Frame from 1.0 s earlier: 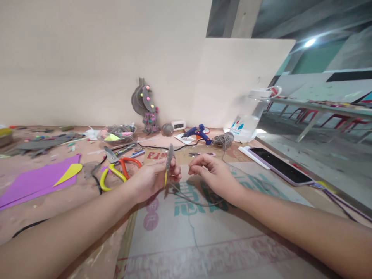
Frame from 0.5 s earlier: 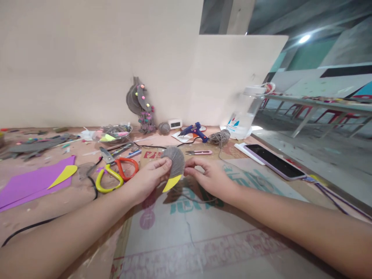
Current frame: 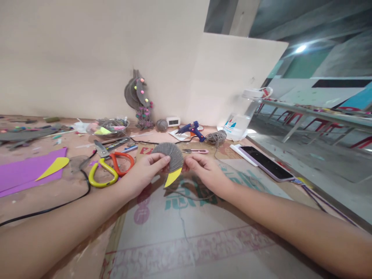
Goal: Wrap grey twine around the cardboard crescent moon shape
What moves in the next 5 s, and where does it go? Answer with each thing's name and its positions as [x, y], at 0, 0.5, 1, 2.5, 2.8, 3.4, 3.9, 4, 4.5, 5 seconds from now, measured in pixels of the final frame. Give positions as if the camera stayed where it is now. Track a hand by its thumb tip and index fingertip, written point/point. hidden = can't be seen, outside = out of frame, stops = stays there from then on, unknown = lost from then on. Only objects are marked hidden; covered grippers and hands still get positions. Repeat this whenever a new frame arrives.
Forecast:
twine-wrapped crescent moon with yellow tip: [175, 157] [170, 164] [172, 165] [173, 166] [172, 158] [163, 150] [166, 153] stops
pink thread snips: [196, 151] [196, 151] [194, 152] [189, 158] [191, 154] [188, 158] [186, 161] stops
blue hot glue gun: [192, 130] [192, 130] [192, 130] [192, 130] [192, 130] [192, 130] [192, 130] [192, 130] [191, 128] [193, 118]
left hand: [171, 157]/[170, 167] [172, 158]/[172, 174] [173, 165]/[172, 171] [172, 173]/[177, 155] [173, 161]/[175, 165] [162, 150]/[164, 157] [165, 152]/[166, 155] [165, 152]/[166, 155] [166, 153]/[166, 156] [166, 154]/[165, 158]
right hand: [185, 160]/[181, 168] [183, 172]/[182, 170] [199, 154]/[192, 146] [180, 167]/[187, 173] [182, 162]/[187, 167] [199, 153]/[190, 142] [198, 138]/[197, 130] [195, 136]/[196, 128] [193, 138]/[197, 128] [189, 125]/[191, 125]

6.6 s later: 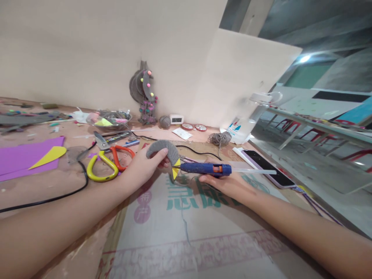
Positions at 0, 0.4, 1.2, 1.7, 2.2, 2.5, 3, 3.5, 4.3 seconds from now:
blue hot glue gun: [206, 169] [206, 169] [206, 169] [206, 169] [208, 166] [209, 166] [210, 163] [210, 162] [205, 127]
right hand: [198, 176]/[205, 174] [198, 176]/[203, 175] [198, 177]/[205, 176] [198, 176]/[206, 175] [199, 173]/[203, 172] [200, 172]/[205, 172] [201, 170]/[203, 167] [201, 166]/[203, 166] [199, 133]/[201, 134]

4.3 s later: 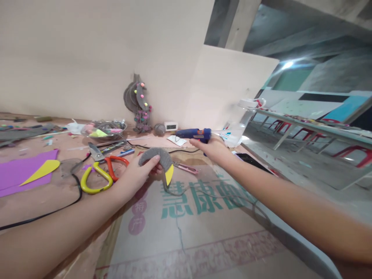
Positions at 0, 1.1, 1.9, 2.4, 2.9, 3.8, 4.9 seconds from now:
blue hot glue gun: [195, 135] [187, 138] stops
left hand: [163, 156]/[162, 164] [160, 154]/[161, 163] [159, 154]/[160, 163] [159, 153]/[160, 161] [162, 160]/[163, 163] [163, 160]/[162, 167] [165, 164]/[165, 170]
right hand: [191, 140]/[193, 141] [175, 201]/[176, 188] [178, 184]/[182, 186] [176, 196]/[172, 183] [175, 171]/[171, 173] [175, 178]/[183, 171] [180, 173]/[180, 175]

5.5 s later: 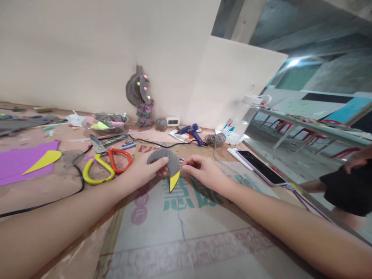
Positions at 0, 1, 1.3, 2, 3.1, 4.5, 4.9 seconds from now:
twine-wrapped crescent moon with yellow tip: [170, 157] [171, 159] [171, 157] [174, 157] [172, 154] [180, 153] [180, 152]
left hand: [170, 159]/[169, 166] [172, 161]/[169, 170] [171, 159]/[168, 168] [175, 166]/[169, 173] [172, 160]/[166, 170] [175, 163]/[173, 173] [175, 162]/[173, 170]
right hand: [183, 167]/[182, 169] [184, 165]/[182, 167] [194, 152]/[187, 152] [182, 165]/[183, 171] [183, 166]/[182, 168] [188, 158]/[189, 164] [188, 157]/[190, 164]

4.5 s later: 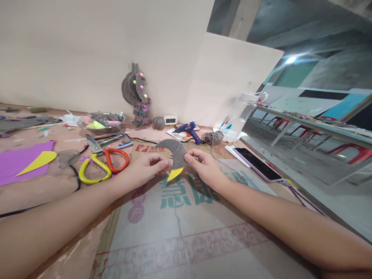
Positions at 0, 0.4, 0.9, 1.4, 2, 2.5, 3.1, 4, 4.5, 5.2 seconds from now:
twine-wrapped crescent moon with yellow tip: [177, 151] [177, 150] [177, 150] [177, 149] [178, 151] [177, 151] [172, 154] [169, 153] stops
left hand: [172, 162]/[170, 172] [171, 160]/[170, 168] [170, 159]/[167, 162] [170, 157]/[170, 158] [162, 146]/[160, 153] [162, 147]/[162, 155] [170, 161]/[166, 170] [168, 157]/[161, 168] stops
right hand: [185, 156]/[186, 162] [185, 155]/[187, 162] [186, 154]/[186, 162] [185, 153]/[186, 161] [185, 154]/[185, 161] [184, 154]/[184, 161] [180, 160]/[181, 167] [179, 165]/[179, 167] [180, 161]/[178, 167] [177, 167]/[177, 168]

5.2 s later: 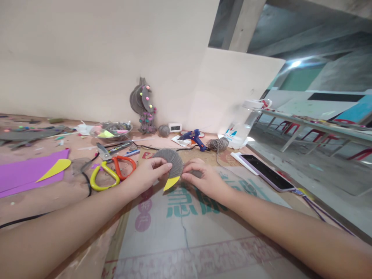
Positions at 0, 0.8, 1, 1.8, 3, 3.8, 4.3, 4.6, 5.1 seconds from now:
twine-wrapped crescent moon with yellow tip: [175, 160] [176, 161] [177, 162] [167, 159] [165, 157] [163, 158] stops
blue hot glue gun: [192, 137] [192, 137] [192, 137] [192, 137] [192, 135] [207, 147] [206, 169] [203, 171] [201, 171]
left hand: [173, 165]/[167, 173] [174, 165]/[169, 175] [175, 167]/[170, 177] [172, 165]/[171, 172] [169, 157]/[166, 162] [169, 161]/[165, 165] [167, 157]/[162, 163] stops
right hand: [182, 175]/[182, 176] [192, 162]/[183, 159] [185, 169]/[185, 172] [191, 168]/[183, 158] [194, 143]/[196, 138] [201, 156]/[198, 155] [199, 176]/[198, 177] [197, 177]/[201, 179] [195, 177]/[197, 177]

